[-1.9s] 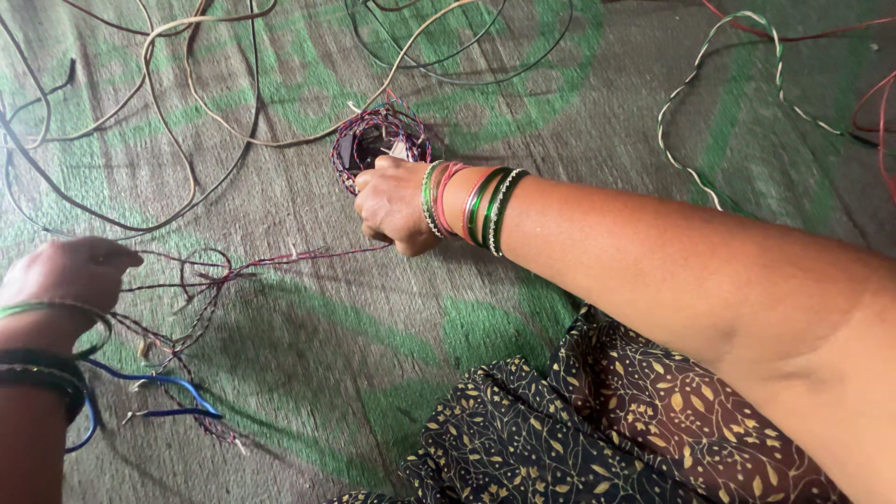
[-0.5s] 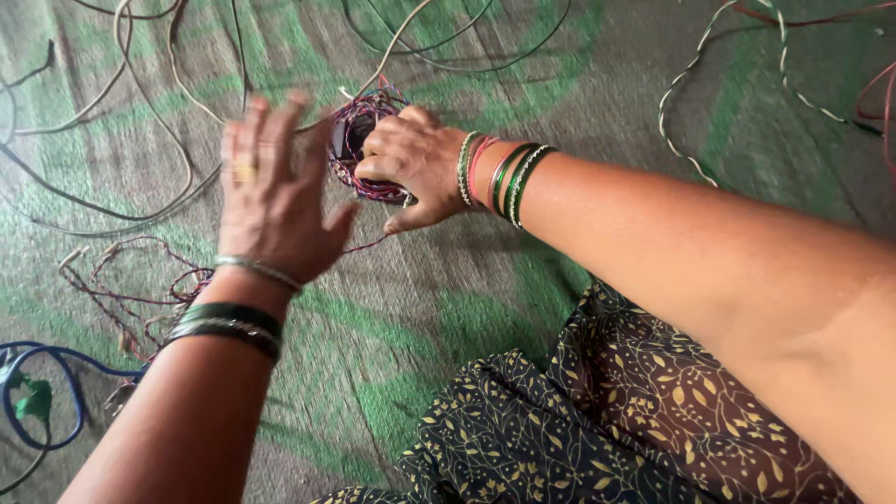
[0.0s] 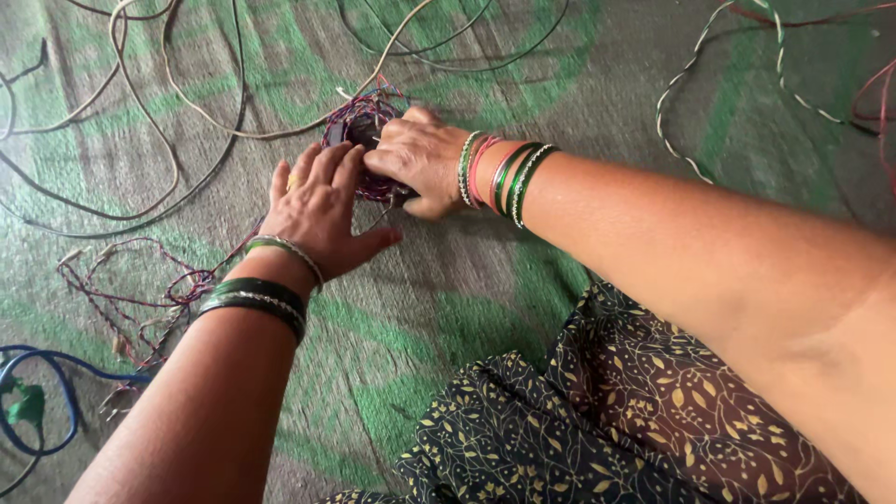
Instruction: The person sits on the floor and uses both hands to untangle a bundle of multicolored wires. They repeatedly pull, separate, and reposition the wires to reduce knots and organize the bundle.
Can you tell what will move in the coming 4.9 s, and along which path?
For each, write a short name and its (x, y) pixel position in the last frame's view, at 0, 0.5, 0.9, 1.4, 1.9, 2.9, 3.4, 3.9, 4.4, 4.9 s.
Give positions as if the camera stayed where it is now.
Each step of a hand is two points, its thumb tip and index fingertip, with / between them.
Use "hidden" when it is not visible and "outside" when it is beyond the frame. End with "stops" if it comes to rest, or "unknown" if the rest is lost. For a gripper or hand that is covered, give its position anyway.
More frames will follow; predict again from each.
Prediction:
coiled bundle of multicolored wires: (367, 147) (363, 144) (367, 150) (352, 153) (332, 146) (314, 135) (326, 143) (338, 145) (335, 171) (350, 133)
left hand: (386, 235)/(353, 147) (382, 238)/(360, 166) (382, 233)/(366, 181) (367, 192)/(355, 180) (372, 216)/(349, 172) (345, 164)/(337, 161) (344, 225)/(326, 149) (347, 201)/(340, 188) (349, 184)/(334, 127) (357, 214)/(358, 150)
right hand: (403, 214)/(385, 173) (409, 195)/(396, 175) (416, 172)/(405, 183) (393, 207)/(366, 158) (389, 156)/(372, 163) (382, 145)/(358, 144) (385, 165)/(365, 152) (403, 152)/(375, 154) (338, 218)/(239, 150) (300, 308)/(173, 287)

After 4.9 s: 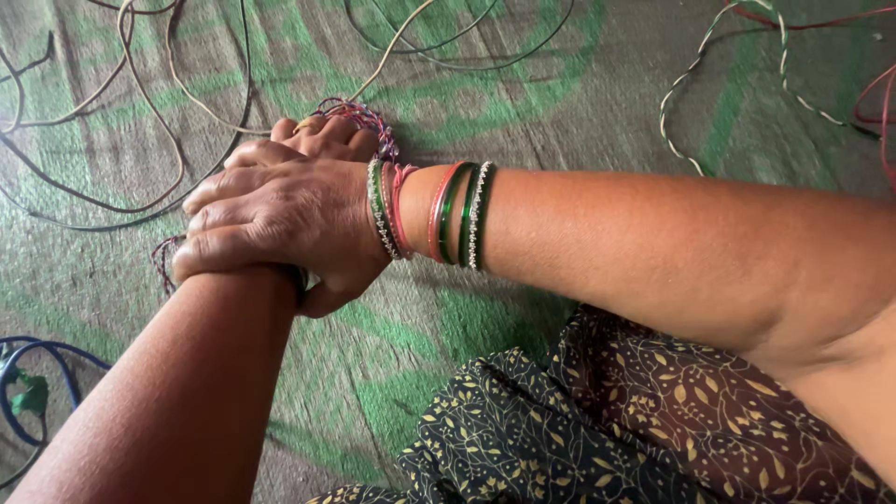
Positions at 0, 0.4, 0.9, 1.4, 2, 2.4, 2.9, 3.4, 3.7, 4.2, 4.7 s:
coiled bundle of multicolored wires: (357, 129) (359, 121) (348, 148) (340, 142) (349, 148) (348, 148) (359, 154) (379, 122) (389, 114) (398, 90) (397, 102)
left hand: (363, 210)/(364, 146) (371, 211)/(356, 141) (360, 222)/(355, 172) (348, 184)/(348, 174) (356, 212)/(350, 169) (367, 196)/(349, 168) (355, 256)/(328, 164) (308, 228)/(293, 217) (294, 218)/(276, 214) (295, 200)/(296, 193) (304, 193)/(303, 183)
right hand: (306, 301)/(180, 278) (323, 273)/(225, 194) (410, 204)/(374, 147) (386, 198)/(381, 166) (414, 165)/(372, 165) (396, 198)/(366, 167) (409, 154)/(397, 158) (430, 139)/(422, 136) (444, 145)/(435, 129) (343, 161)/(354, 143) (338, 194)/(330, 185)

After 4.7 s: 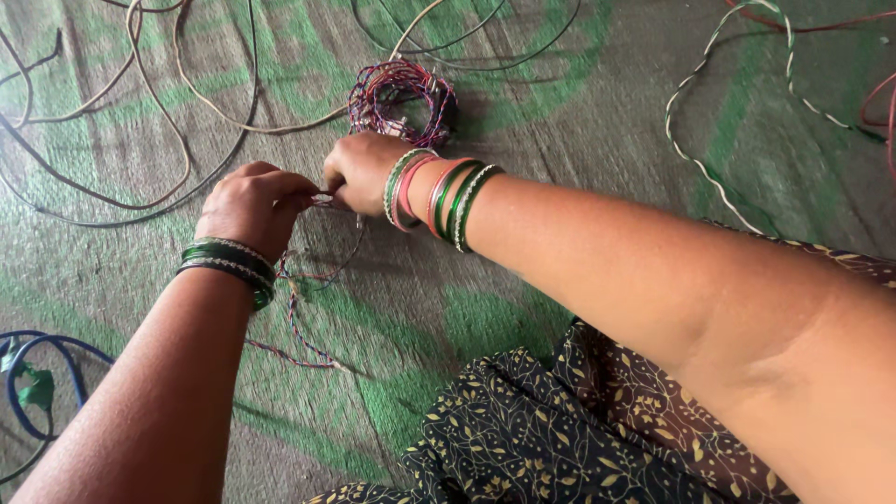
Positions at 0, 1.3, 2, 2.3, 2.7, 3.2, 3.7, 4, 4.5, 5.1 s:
coiled bundle of multicolored wires: (400, 106) (399, 107) (384, 123) (397, 107) (395, 108) (397, 109) (389, 118) (388, 115) (388, 120) (381, 127)
left hand: (308, 199)/(308, 189) (326, 207)/(313, 191) (284, 233)/(286, 254) (309, 259)/(306, 255) (268, 233)/(300, 229) (337, 231)/(315, 208) (308, 220)/(306, 192) (294, 208)/(269, 162) (216, 172)/(202, 179) (116, 229)/(67, 228)
right hand: (343, 199)/(334, 190) (310, 163)/(322, 171) (340, 136)/(342, 138) (293, 142)/(272, 122) (319, 167)/(292, 135) (303, 134)/(298, 107) (321, 182)/(325, 130) (332, 174)/(330, 168) (336, 197)/(331, 194) (318, 240)/(312, 254)

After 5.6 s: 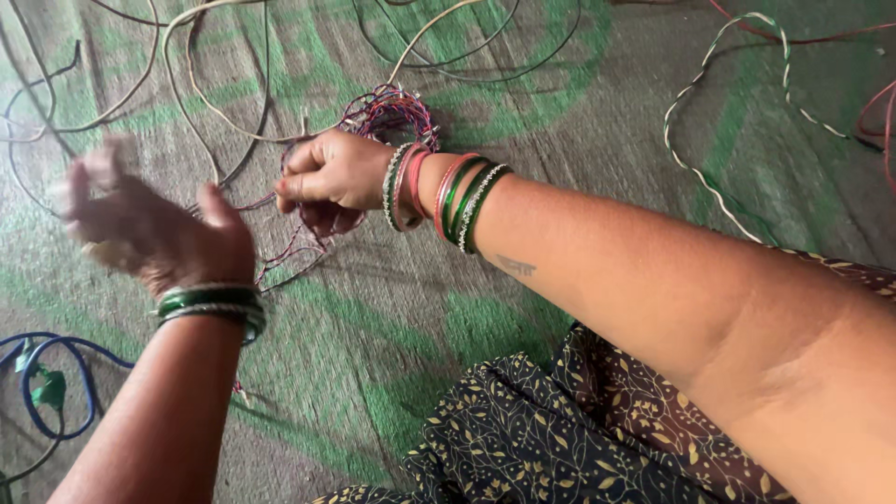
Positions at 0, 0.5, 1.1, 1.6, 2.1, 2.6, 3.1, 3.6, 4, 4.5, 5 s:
coiled bundle of multicolored wires: (388, 123) (399, 115) (388, 134) (388, 135) (391, 135) (381, 152) (387, 141) (380, 138) (374, 161) (372, 167) (372, 171)
left hand: (211, 201)/(121, 147) (253, 192)/(288, 211) (257, 195)/(246, 210) (86, 214)/(101, 222) (79, 221)/(54, 223) (293, 184)/(278, 148) (402, 256)/(368, 136) (376, 218)/(377, 128) (355, 205)/(375, 161) (372, 211)/(365, 183) (368, 211)/(368, 192)
right hand: (279, 184)/(289, 209) (287, 102)/(284, 127) (358, 244)/(344, 241) (395, 247)/(383, 257) (405, 258)/(388, 260) (366, 142)/(364, 122) (410, 221)/(390, 147) (416, 188)/(407, 170) (433, 165)/(410, 177) (425, 216)/(407, 179) (433, 191)/(404, 181)

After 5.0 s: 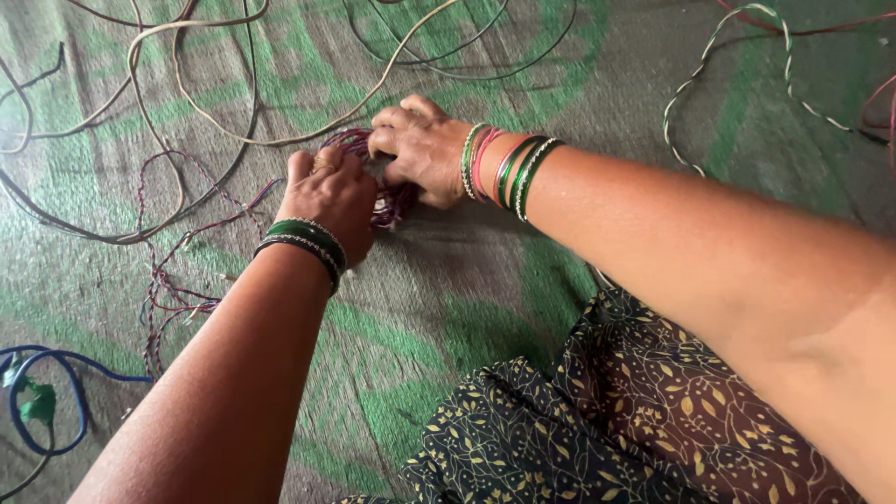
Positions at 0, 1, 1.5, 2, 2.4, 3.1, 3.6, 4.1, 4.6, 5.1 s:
coiled bundle of multicolored wires: (364, 176) (364, 163) (366, 162) (373, 159) (371, 152) (372, 163) (375, 160) (371, 160) (384, 160) (390, 153)
left hand: (360, 215)/(360, 197) (374, 212)/(369, 189) (383, 243)/(369, 185) (381, 236)/(380, 183) (366, 197)/(368, 183) (382, 247)/(378, 181) (388, 221)/(375, 159) (386, 212)/(374, 190) (365, 240)/(334, 175) (273, 233)/(269, 234)
right hand: (425, 195)/(396, 186) (416, 199)/(364, 159) (411, 194)/(399, 175) (409, 167)/(406, 174) (429, 207)/(389, 168) (422, 170)/(404, 184) (432, 168)/(417, 174) (407, 226)/(402, 199) (429, 190)/(419, 184) (438, 178)/(425, 175)

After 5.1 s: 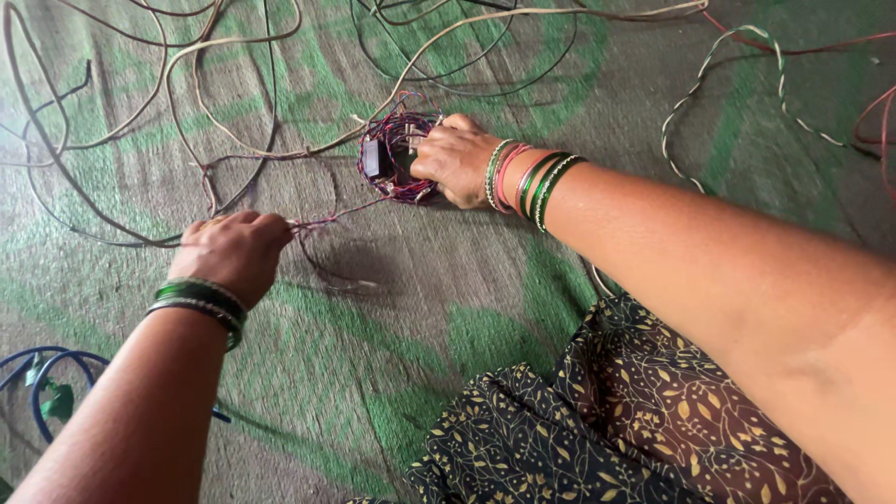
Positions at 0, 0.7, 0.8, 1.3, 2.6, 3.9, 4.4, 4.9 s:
left hand: (285, 236)/(282, 237) (326, 285)/(324, 265) (325, 246)/(329, 233) (310, 249)/(275, 237) (380, 237)/(351, 165) (345, 284)/(334, 258) (303, 247)/(318, 239) (313, 263)/(322, 257)

